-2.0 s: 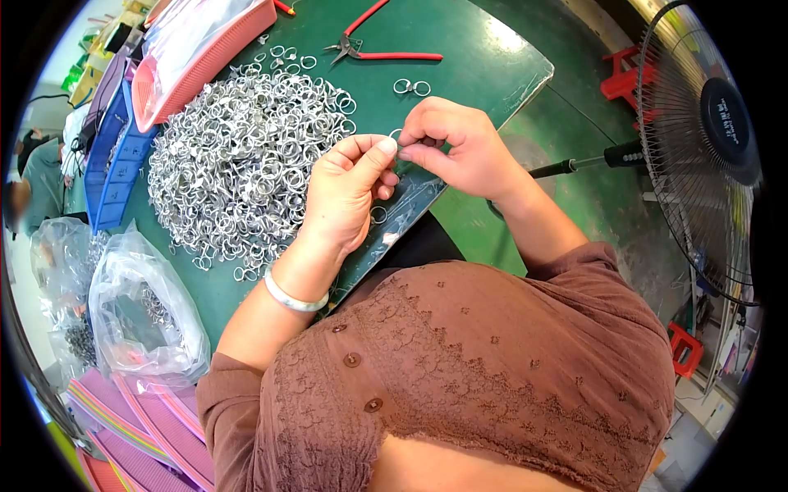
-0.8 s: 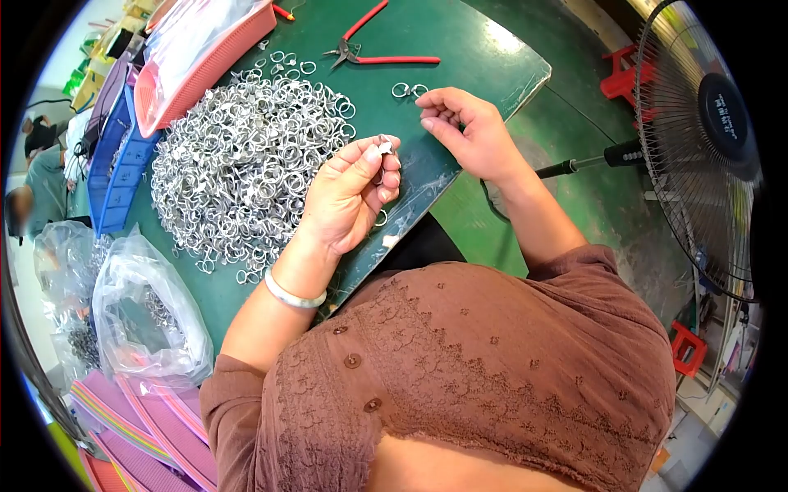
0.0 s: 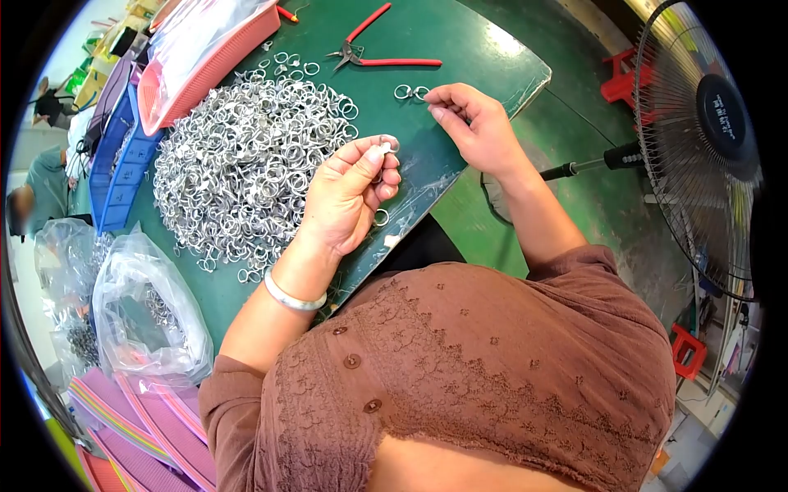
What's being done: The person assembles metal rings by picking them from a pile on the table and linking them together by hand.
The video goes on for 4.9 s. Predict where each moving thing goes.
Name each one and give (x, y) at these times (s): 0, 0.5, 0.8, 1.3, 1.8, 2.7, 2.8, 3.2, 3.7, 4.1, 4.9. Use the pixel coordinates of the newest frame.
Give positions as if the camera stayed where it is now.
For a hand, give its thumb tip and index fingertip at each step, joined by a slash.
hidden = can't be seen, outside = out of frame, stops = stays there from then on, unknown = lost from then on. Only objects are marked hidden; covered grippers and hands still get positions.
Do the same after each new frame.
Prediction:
silver metal ring: (387, 148) (396, 151) (395, 155) (392, 155) (392, 151) (391, 149) (390, 149) (399, 145) (463, 81) (462, 83) (459, 86)
silver metal ring: (421, 92) (421, 92) (421, 92) (421, 92) (421, 92) (421, 92) (421, 92) (421, 92) (421, 92) (418, 94) (383, 153)
left hand: (376, 150)/(391, 142) (379, 151)/(398, 149) (378, 151)/(397, 154) (375, 148)/(391, 155) (371, 147)/(385, 152) (378, 154)/(380, 150) (379, 154)/(381, 151) (385, 160)/(386, 155) (374, 159)/(385, 155) stops
right hand: (435, 111)/(431, 99) (415, 161)/(401, 137) (411, 164)/(402, 145) (411, 163)/(400, 143) (408, 156)/(400, 142) (405, 155)/(397, 151) (405, 154)/(397, 151) (410, 144)/(405, 144) (466, 80)/(463, 72) (425, 98)/(423, 87) (398, 154)/(391, 151)

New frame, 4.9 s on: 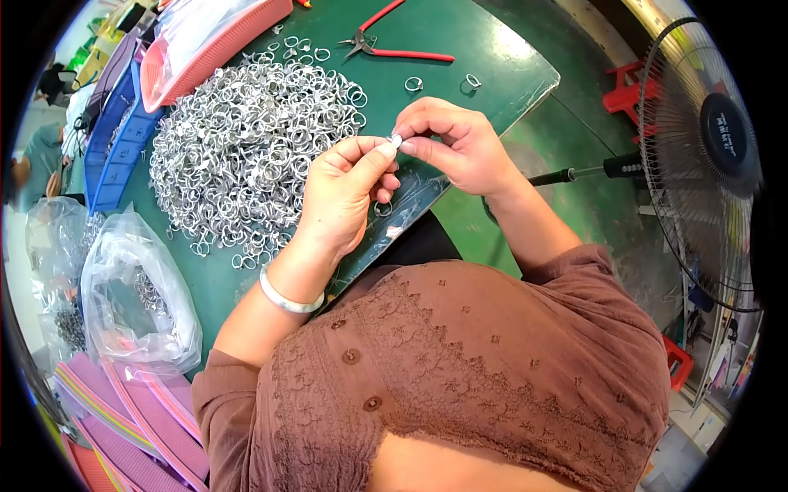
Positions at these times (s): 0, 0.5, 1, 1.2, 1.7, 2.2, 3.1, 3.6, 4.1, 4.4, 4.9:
silver metal ring: (396, 140) (396, 143) (462, 76) (462, 77) (461, 80) (461, 80) (461, 80) hidden hidden hidden hidden
silver metal ring: (414, 84) (414, 84) (414, 84) (414, 84) (390, 133) (386, 148) (297, 221) (198, 301) (188, 320) stops
right hand: (409, 143)/(403, 139) (407, 144)/(398, 128) (462, 81)/(457, 69) (436, 82)/(426, 72) (399, 140)/(396, 140) (401, 154)/(390, 153) (313, 220)/(300, 221) (206, 302)/(201, 302) (195, 326)/(170, 314) (199, 322)/(175, 306) (196, 325)/(187, 314)

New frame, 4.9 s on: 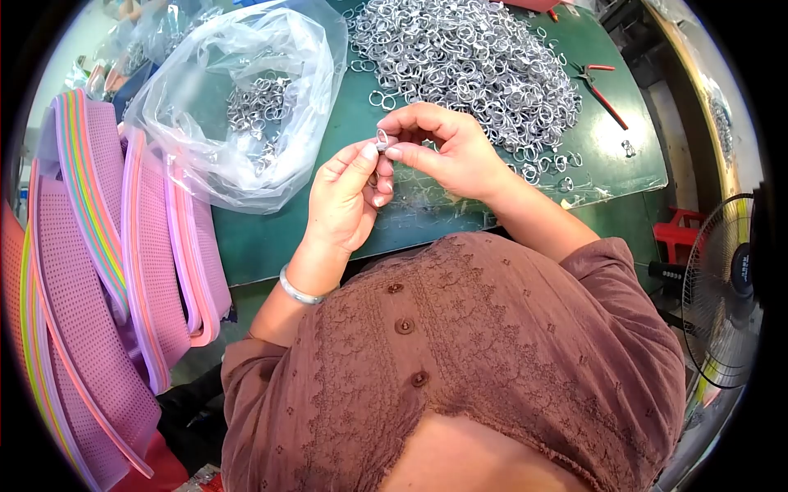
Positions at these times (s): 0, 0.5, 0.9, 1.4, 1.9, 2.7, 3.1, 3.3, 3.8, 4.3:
silver metal ring: (383, 140) (380, 146) (379, 149) (386, 152) (409, 148) (629, 138) hidden hidden hidden hidden
silver metal ring: hidden (373, 180) (373, 181) (377, 184) (396, 186) (423, 160) (412, 160) (409, 163) (412, 153) (412, 150)
left hand: (369, 146)/(384, 143) (364, 148)/(385, 151) (365, 147)/(382, 157) (372, 147)/(390, 163) (392, 145)/(411, 165) (378, 120)/(433, 119) (363, 123)/(419, 118) (355, 129)/(409, 124) (384, 140)/(412, 130) (391, 148)/(409, 148)
right hand: (394, 149)/(385, 132) (391, 152)/(385, 136) (393, 151)/(387, 136) (398, 146)/(396, 150) (423, 145)/(418, 148) (627, 136)/(631, 129) (521, 127)/(521, 111) (428, 181)/(427, 166) (429, 161)/(425, 152) (436, 149)/(421, 143)

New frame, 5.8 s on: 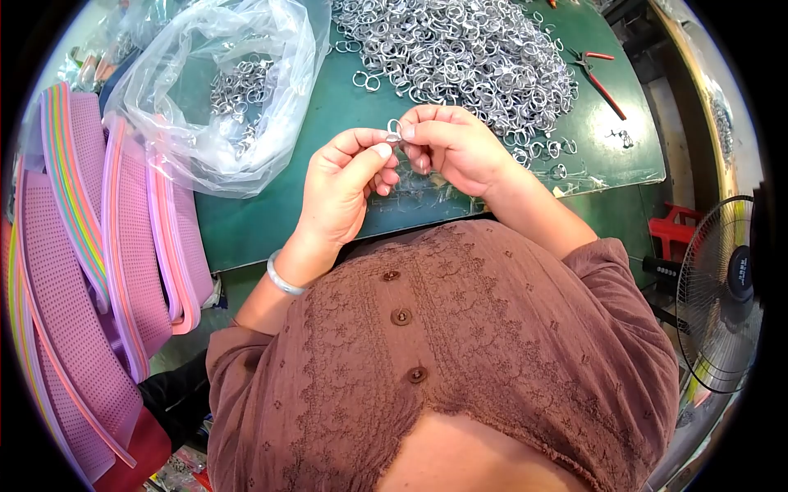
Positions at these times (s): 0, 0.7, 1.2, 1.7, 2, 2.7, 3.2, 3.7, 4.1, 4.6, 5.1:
silver metal ring: (394, 130) (396, 136) (394, 131) (393, 134) (390, 136) (399, 144) (622, 108) hidden hidden hidden hidden
silver metal ring: (559, 171) (559, 171) (559, 171) (559, 171) (559, 171) (559, 171) (559, 171) (559, 171) (560, 170) (543, 169) (479, 165)
left hand: (382, 146)/(390, 139) (388, 140)/(393, 139) (391, 148)/(390, 143) (391, 150)/(391, 145) (390, 152)/(387, 149) (394, 152)/(396, 154) (399, 157)/(405, 158) (404, 162)/(410, 163) (427, 168)/(431, 167) (466, 173)/(470, 171) (473, 180)/(480, 169)
right hand: (409, 127)/(405, 136) (405, 134)/(400, 144) (408, 139)/(404, 137) (411, 142)/(407, 140) (408, 143)/(405, 143) (405, 140)/(400, 144) (625, 112)/(625, 109) (602, 125)/(600, 118) (570, 181)/(573, 165) (554, 183)/(552, 167) (491, 179)/(485, 155)

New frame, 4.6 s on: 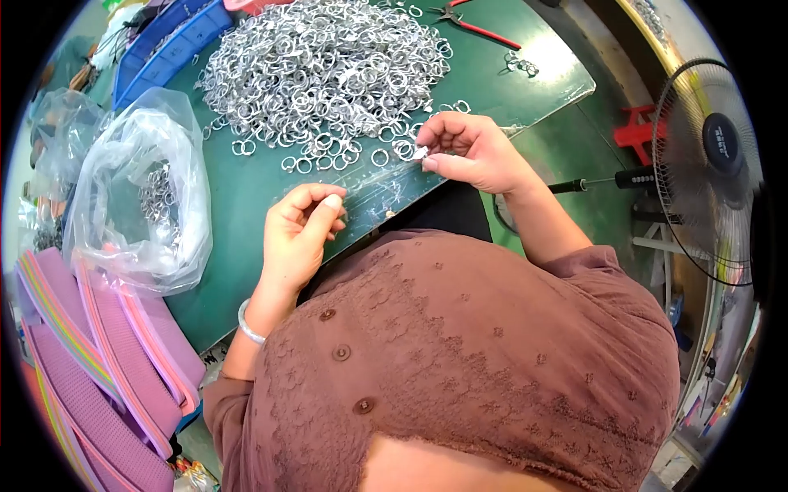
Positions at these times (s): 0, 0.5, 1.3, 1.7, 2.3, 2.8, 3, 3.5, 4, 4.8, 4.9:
silver metal ring: (420, 153) (344, 185) (315, 187) (334, 184) (296, 193) (307, 222) (311, 228) (311, 226) (296, 227) (307, 220) (307, 216)
left hand: (334, 199)/(342, 194) (332, 207)/(337, 192) (300, 194)/(319, 180) (320, 194)/(328, 184) (290, 205)/(294, 204) (308, 232)/(300, 215) (310, 241)/(306, 225) (304, 235)/(304, 238) (284, 226)/(290, 227) (276, 193)/(304, 180) (275, 191)/(304, 177)
right hand: (429, 163)/(423, 147) (351, 196)/(339, 176) (383, 150)/(379, 134) (347, 187)/(338, 171) (308, 186)/(301, 185) (308, 222)/(306, 218) (319, 223)/(319, 224) (313, 229)/(308, 223) (374, 162)/(369, 148) (393, 158)/(387, 148) (391, 157)/(386, 149)

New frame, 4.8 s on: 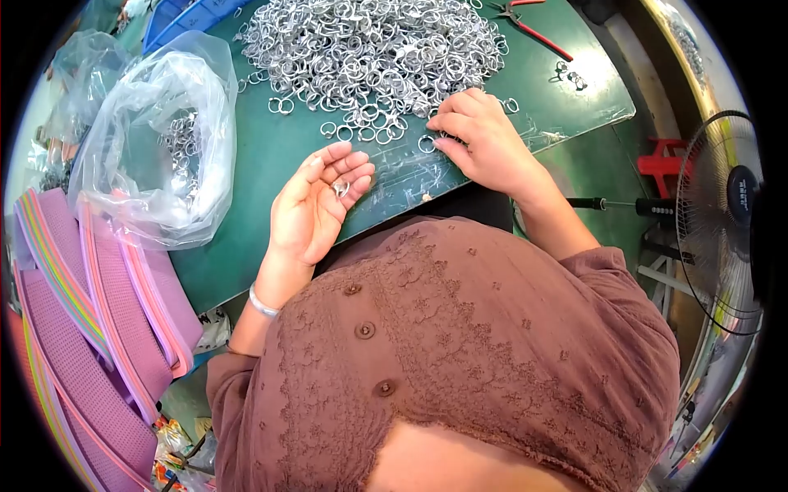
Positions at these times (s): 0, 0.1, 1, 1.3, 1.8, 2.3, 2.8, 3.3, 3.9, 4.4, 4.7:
silver metal ring: (427, 144) (428, 144) (357, 153) (355, 158) (362, 156) (351, 158) (340, 168) hidden hidden hidden hidden
silver metal ring: hidden hidden hidden hidden hidden hidden (394, 132) (390, 133) (381, 127) (362, 147) (364, 147)
left hand: (315, 156)/(346, 148) (315, 154)/(347, 144) (347, 164)/(355, 170) (354, 165)/(355, 166) (353, 168)/(357, 164) (344, 164)/(354, 156) (340, 164)/(351, 151) (347, 161)/(357, 157) stops
right hand: (442, 141)/(438, 130) (439, 141)/(436, 131) (377, 156)/(363, 128) (375, 161)/(358, 134) (372, 166)/(363, 144) (389, 157)/(375, 124) (423, 128)/(416, 120) (397, 136)/(400, 135) (389, 126)/(381, 126) (369, 143)/(368, 152) (373, 146)/(364, 150)

